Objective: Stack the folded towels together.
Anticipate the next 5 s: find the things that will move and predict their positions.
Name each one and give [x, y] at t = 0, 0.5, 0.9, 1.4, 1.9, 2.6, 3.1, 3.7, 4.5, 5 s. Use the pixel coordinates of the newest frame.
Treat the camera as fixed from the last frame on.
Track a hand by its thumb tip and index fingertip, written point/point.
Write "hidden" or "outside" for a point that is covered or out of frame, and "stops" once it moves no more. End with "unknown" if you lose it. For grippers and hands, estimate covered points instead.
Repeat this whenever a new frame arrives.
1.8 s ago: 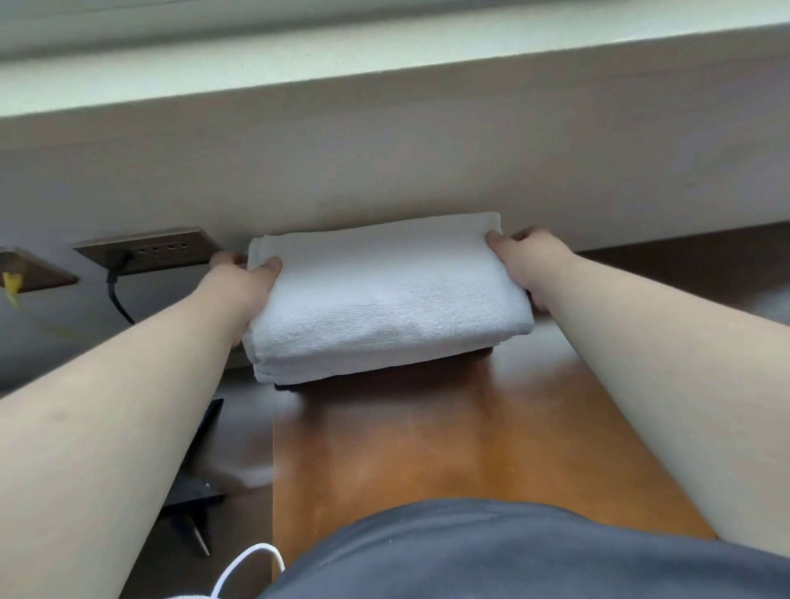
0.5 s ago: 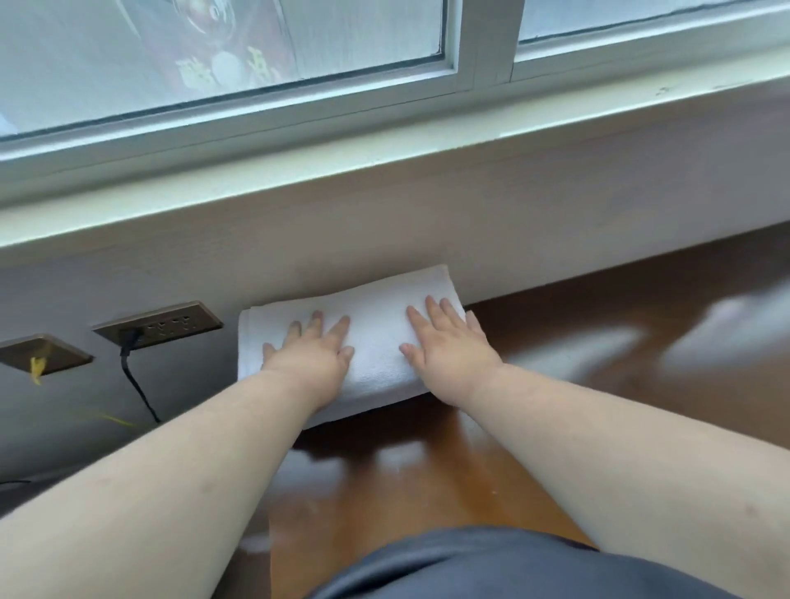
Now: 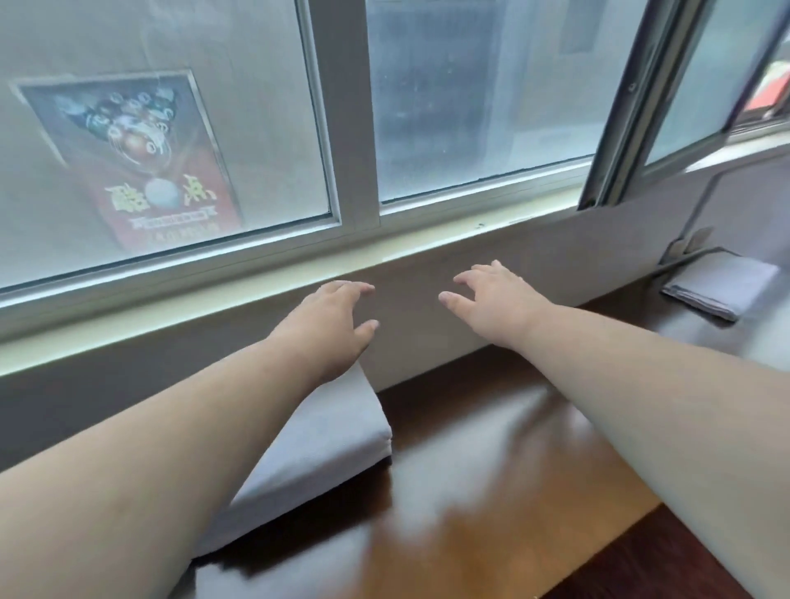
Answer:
folded white towel: [722, 284] [722, 284] [722, 284] [722, 284] [722, 284] [722, 284] [722, 284] [722, 284] [733, 274] [741, 267]
left hand: [372, 319]/[369, 283] [718, 270]/[673, 219] outside outside outside outside outside/[761, 252] [767, 287]/[752, 288] unknown
right hand: [442, 291]/[456, 276] outside outside outside outside outside outside outside/[773, 261] unknown

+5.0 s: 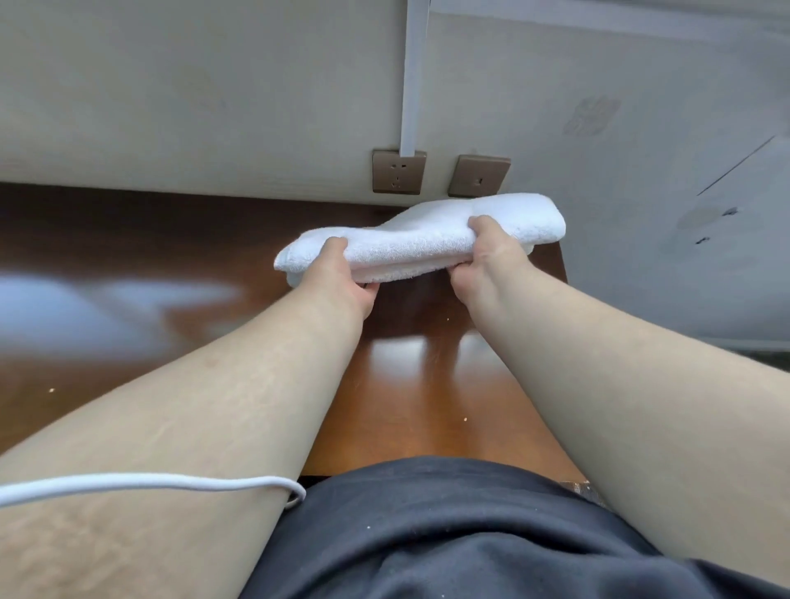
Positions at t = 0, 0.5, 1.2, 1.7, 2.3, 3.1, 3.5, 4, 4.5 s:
folded white towel: [417, 240] [330, 155] outside outside hidden hidden hidden outside outside
left hand: [358, 231]/[345, 252] [231, 146]/[226, 155] outside unknown
right hand: [464, 213]/[470, 229] [407, 105]/[415, 143] outside unknown

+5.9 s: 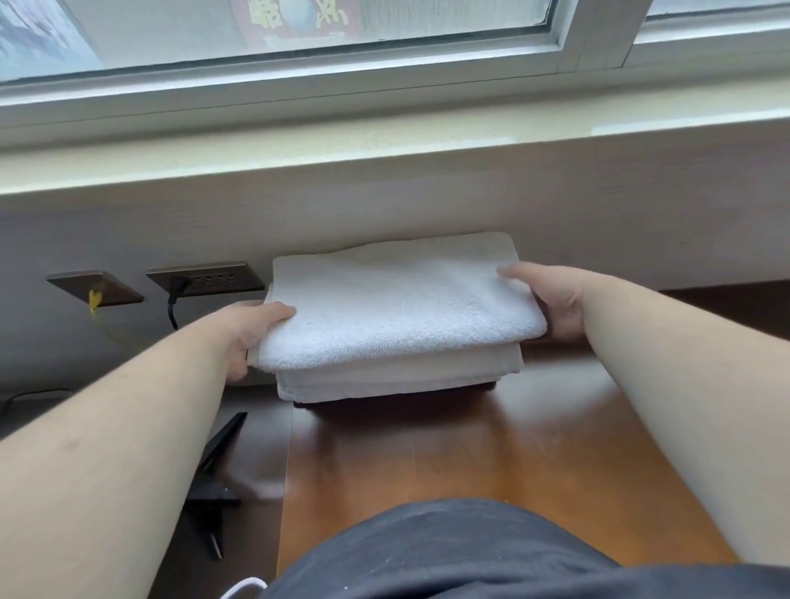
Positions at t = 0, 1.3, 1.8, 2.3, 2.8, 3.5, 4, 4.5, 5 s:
folded white towel: [399, 299] [399, 313] [400, 313] [391, 311] [397, 315] [395, 318] [392, 313] [400, 311] [400, 311]
left hand: [296, 307]/[294, 316] [289, 265]/[274, 266] [300, 261]/[282, 262] [278, 267]/[270, 275] [286, 261]/[267, 264] [295, 298]/[260, 293] [461, 348]/[457, 298] [485, 362]/[502, 299] [478, 344]/[499, 294]
right hand: [495, 275]/[489, 293] [496, 252]/[502, 257] [488, 253]/[489, 247] [482, 235]/[497, 245] [487, 251]/[511, 261] [507, 296]/[520, 314] [509, 357]/[520, 335] [518, 365]/[511, 353] [525, 352]/[521, 353]

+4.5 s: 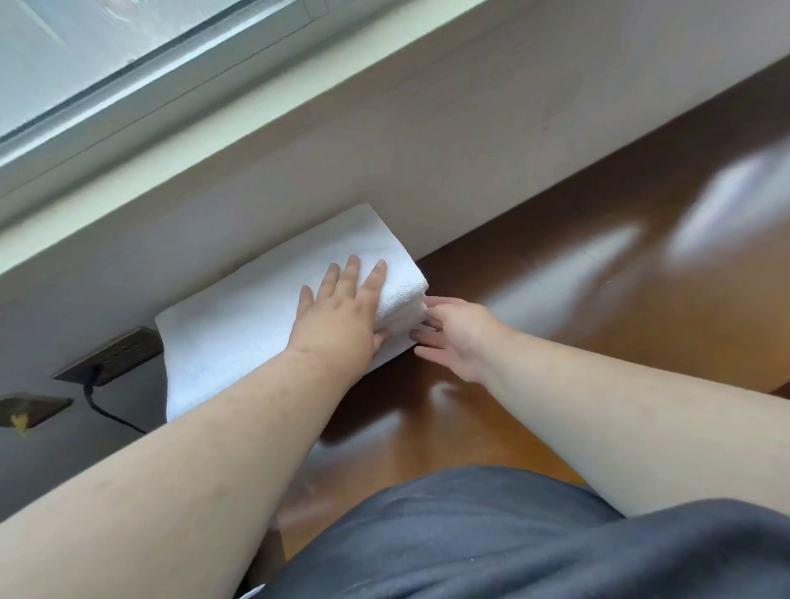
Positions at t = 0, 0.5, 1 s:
left hand: [389, 322]/[375, 257] [376, 308]/[372, 253] [342, 351]/[319, 281]
right hand: [423, 311]/[415, 302] [424, 296]/[421, 298] [374, 313]/[375, 271]

